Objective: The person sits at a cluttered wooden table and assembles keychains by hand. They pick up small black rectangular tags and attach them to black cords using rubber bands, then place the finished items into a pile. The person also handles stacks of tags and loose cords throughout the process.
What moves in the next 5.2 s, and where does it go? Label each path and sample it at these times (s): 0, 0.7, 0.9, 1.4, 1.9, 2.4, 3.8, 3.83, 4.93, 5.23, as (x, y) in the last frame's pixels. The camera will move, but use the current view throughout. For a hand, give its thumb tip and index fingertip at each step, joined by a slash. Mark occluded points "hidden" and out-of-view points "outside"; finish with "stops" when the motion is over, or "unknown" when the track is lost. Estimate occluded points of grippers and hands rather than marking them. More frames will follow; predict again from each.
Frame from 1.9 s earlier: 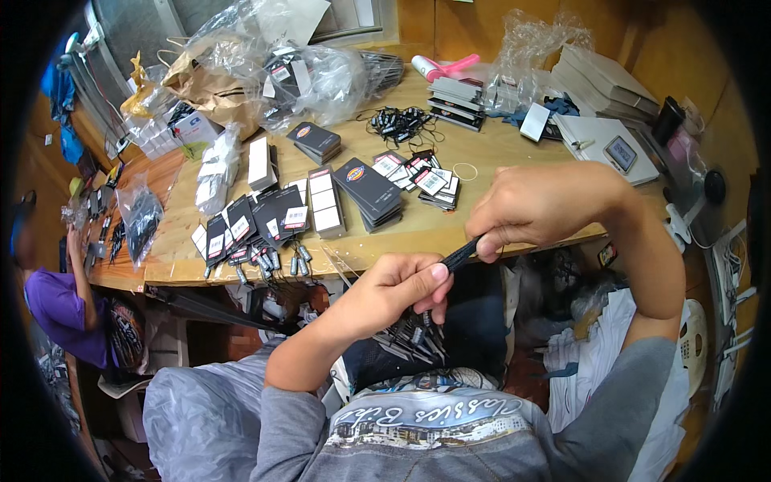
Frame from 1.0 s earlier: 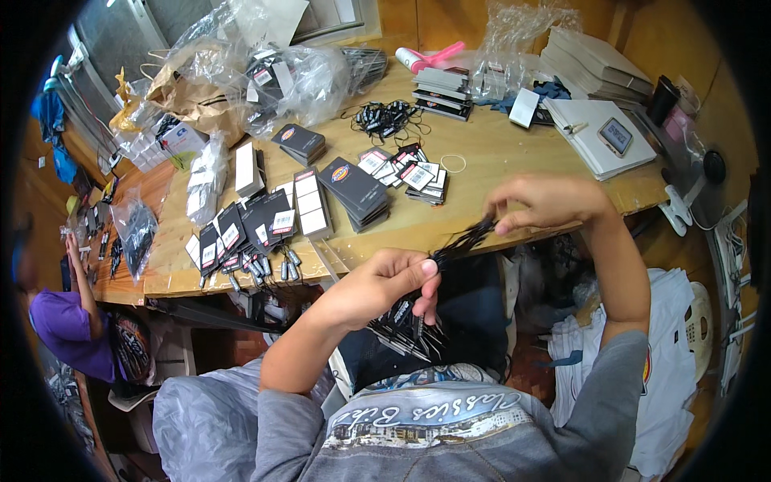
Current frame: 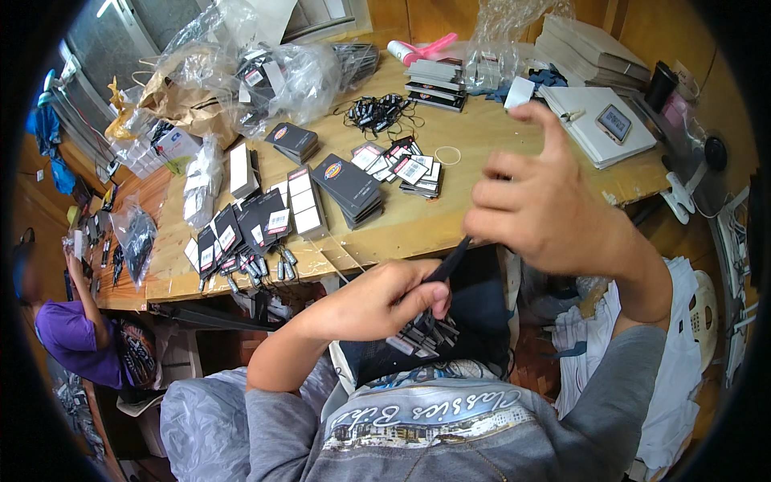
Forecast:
large bundle of black hang tags on cords: (424, 325) (429, 309) (436, 308) (440, 294) (429, 308) (405, 355) (243, 355) (244, 355) (273, 362) (256, 369)
left hand: (443, 290)/(431, 307) (455, 250)/(454, 283) (459, 248)/(462, 277) (456, 234)/(452, 268) (468, 244)/(457, 282) (445, 292)/(439, 329) (199, 325)/(212, 332) (203, 322)/(215, 330) (238, 343)/(255, 354) (219, 352)/(235, 363)
right hand: (489, 229)/(490, 228) (468, 247)/(432, 259) (470, 235)/(440, 253) (455, 204)/(443, 214) (464, 267)/(424, 230) (482, 269)/(489, 241) (288, 307)/(258, 316) (286, 307)/(256, 316) (255, 319)/(257, 316) (237, 299)/(233, 304)

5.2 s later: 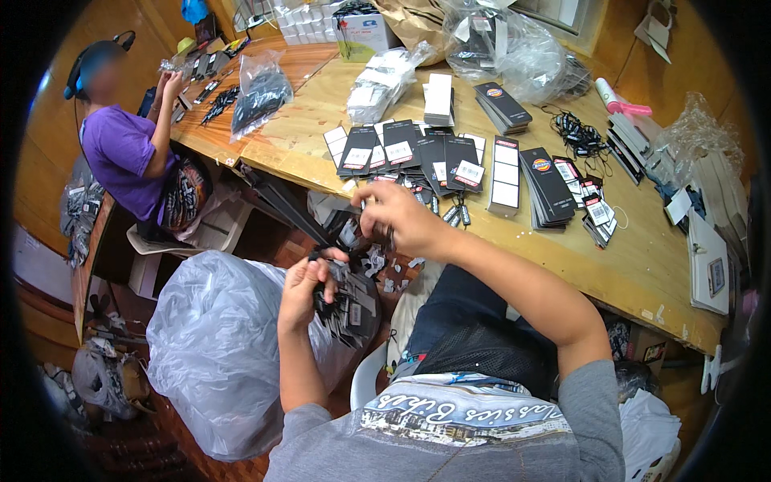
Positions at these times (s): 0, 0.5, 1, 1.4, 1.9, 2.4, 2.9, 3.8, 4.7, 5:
large bundle of black hang tags on cords: (345, 299) (323, 271) (412, 277) (350, 296) (361, 219) (337, 214) (360, 217) (489, 311) (587, 337) (581, 333)
smaller bunch of black hang tags on cords: (406, 163) (410, 147) (407, 155) (415, 160) (410, 176) (401, 180) (398, 137) (521, 311) (593, 304) (590, 311)
left hand: (314, 260)/(322, 279) (265, 212)/(286, 237) (415, 224)/(419, 242) (327, 238)/(333, 259) (348, 123)/(351, 154) (310, 119)/(314, 143) (305, 139)/(316, 170) (482, 221)/(472, 264) (614, 296)/(594, 324) (610, 292)/(594, 313)
right hand: (378, 221)/(371, 223) (386, 53)/(375, 76) (377, 63)/(373, 82) (393, 73)/(391, 97) (361, 125)/(364, 157) (365, 119)/(358, 144) (371, 20)/(341, 23) (564, 206)/(505, 183) (660, 252)/(662, 228) (643, 263)/(649, 236)

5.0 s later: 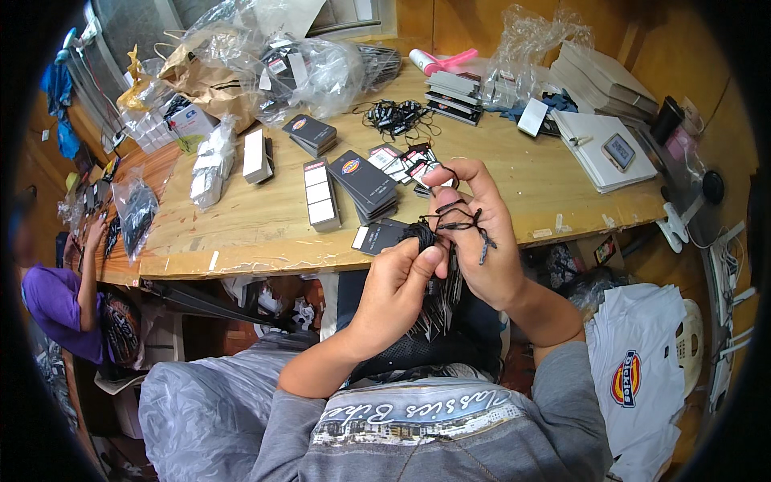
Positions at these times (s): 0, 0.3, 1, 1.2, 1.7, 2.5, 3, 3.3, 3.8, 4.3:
large bundle of black hang tags on cords: (428, 299) (422, 301) (420, 303) (422, 304) (415, 290) (424, 293) (430, 300) (430, 288) (416, 296) (461, 289)
left hand: (434, 248)/(436, 273) (434, 247)/(437, 279) (428, 260)/(425, 290) (430, 262)/(426, 290) (401, 224)/(423, 222) (430, 241)/(447, 258) (448, 249)/(451, 273) (456, 228)/(458, 261) (467, 240)/(464, 266) (486, 256)/(480, 261)
right hand: (441, 204)/(432, 175) (444, 203)/(435, 182) (468, 159)/(445, 161) (478, 160)/(455, 162) (421, 174)/(413, 165) (401, 161)/(391, 159) (418, 125)/(410, 122) (454, 193)/(425, 145) (477, 247)/(475, 238) (508, 214)/(509, 210)

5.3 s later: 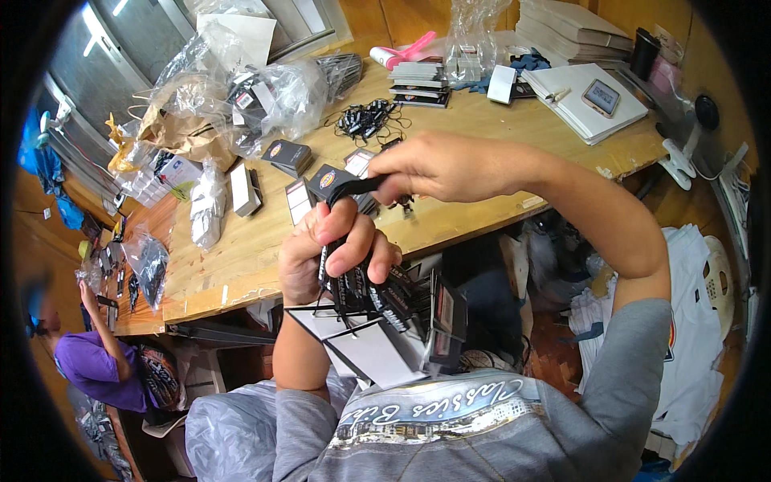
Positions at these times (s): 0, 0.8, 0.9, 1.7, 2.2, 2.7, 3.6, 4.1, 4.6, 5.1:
large bundle of black hang tags on cords: (376, 307) (360, 294) (363, 296) (385, 297) (383, 291) (382, 294) (349, 293) (301, 320) (338, 329) (347, 319)
yellow rubber band: hidden hidden hidden (536, 99) (496, 140) (386, 252) (382, 199) (308, 268) (354, 292) (337, 285)
left hand: (313, 201)/(318, 243) (276, 242)/(307, 277) (278, 246)/(310, 280) (328, 251)/(344, 282) (352, 256)/(369, 282) (359, 255)/(364, 273) (331, 263)/(347, 274) (302, 287)/(302, 282) (332, 310)/(332, 289) (304, 317)/(327, 288)
right hand: (387, 187)/(385, 182) (406, 281)/(403, 263) (409, 291)/(408, 272) (537, 107)/(538, 104) (448, 139)/(448, 140) (389, 253)/(392, 248) (370, 230)/(345, 199) (302, 303)/(282, 284) (345, 328)/(301, 290) (344, 316)/(324, 303)

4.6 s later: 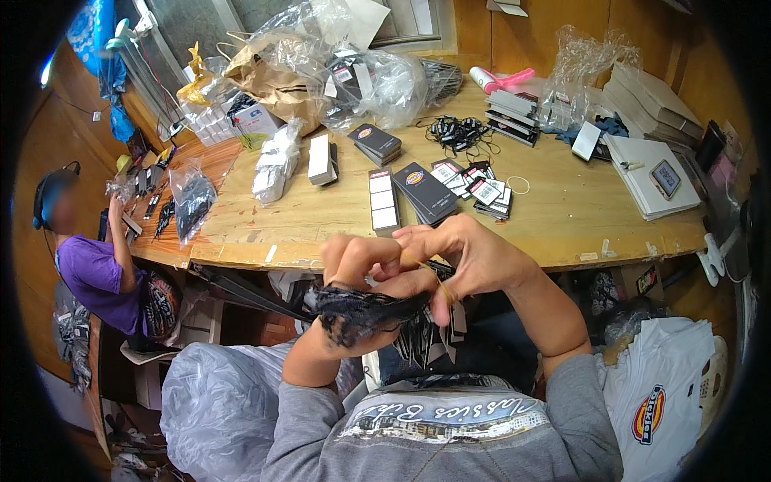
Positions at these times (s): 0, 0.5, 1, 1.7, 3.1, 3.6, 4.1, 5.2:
large bundle of black hang tags on cords: (416, 321) (422, 314) (442, 323) (443, 309) (424, 315) (427, 317) (420, 297) (427, 305)
yellow rubber band: (445, 290) (418, 280) (418, 295) (415, 275) (356, 287) (373, 289) (353, 260) hidden
left hand: (412, 301)/(424, 282) (390, 300)/(413, 280) (427, 301)/(421, 294) (256, 299)/(243, 274) (316, 289)/(328, 295) (286, 281)/(316, 316) (323, 259)/(348, 192) (447, 275)/(443, 274)
right hand: (426, 321)/(390, 274) (417, 310)/(399, 293) (434, 315)/(417, 303) (426, 283)/(416, 283) (445, 288)/(424, 283) (466, 270)/(457, 259) (481, 258)/(475, 238) (504, 213)/(493, 197)

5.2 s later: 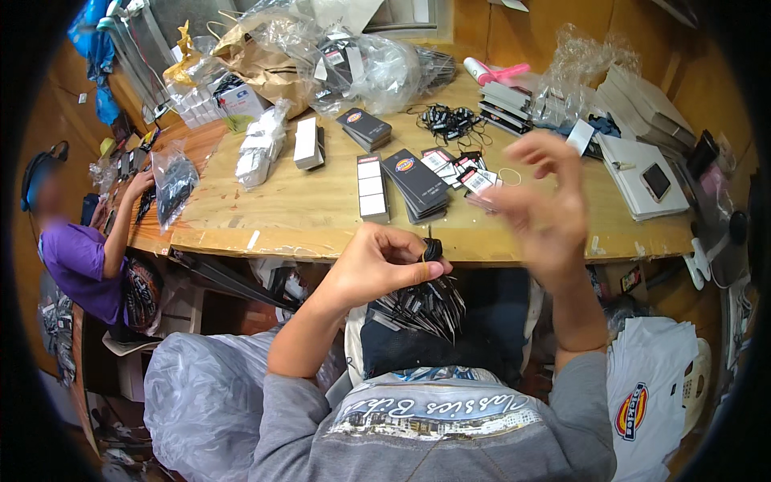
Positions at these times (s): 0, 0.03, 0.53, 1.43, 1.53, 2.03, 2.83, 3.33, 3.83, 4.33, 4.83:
large bundle of black hang tags on cords: (419, 296) (421, 296) (427, 302) (483, 267) (495, 254) (549, 215) (540, 234) (529, 250) (525, 255) (524, 262) (510, 291)
yellow rubber band: hidden hidden (452, 282) (513, 216) (521, 206) (562, 153) (558, 202) (563, 215) (567, 229) (571, 243) (544, 228)
left hand: (441, 266)/(437, 265) (441, 268)/(437, 267) (427, 278)/(427, 267) (507, 219)/(493, 201) (522, 196)/(507, 174) (571, 117)/(564, 125) (527, 136)/(542, 141) (502, 153)/(523, 139) (526, 165)/(557, 132) (521, 179)/(530, 190) (501, 203)/(509, 206)
right hand: (506, 204)/(497, 186) (488, 229)/(463, 220) (489, 279)/(482, 269) (546, 185)/(529, 177) (537, 217)/(518, 184) (605, 162)/(611, 132) (603, 248)/(612, 231) (590, 251)/(612, 236) (577, 253)/(597, 234) (604, 278)/(605, 264) (626, 277)/(580, 239)

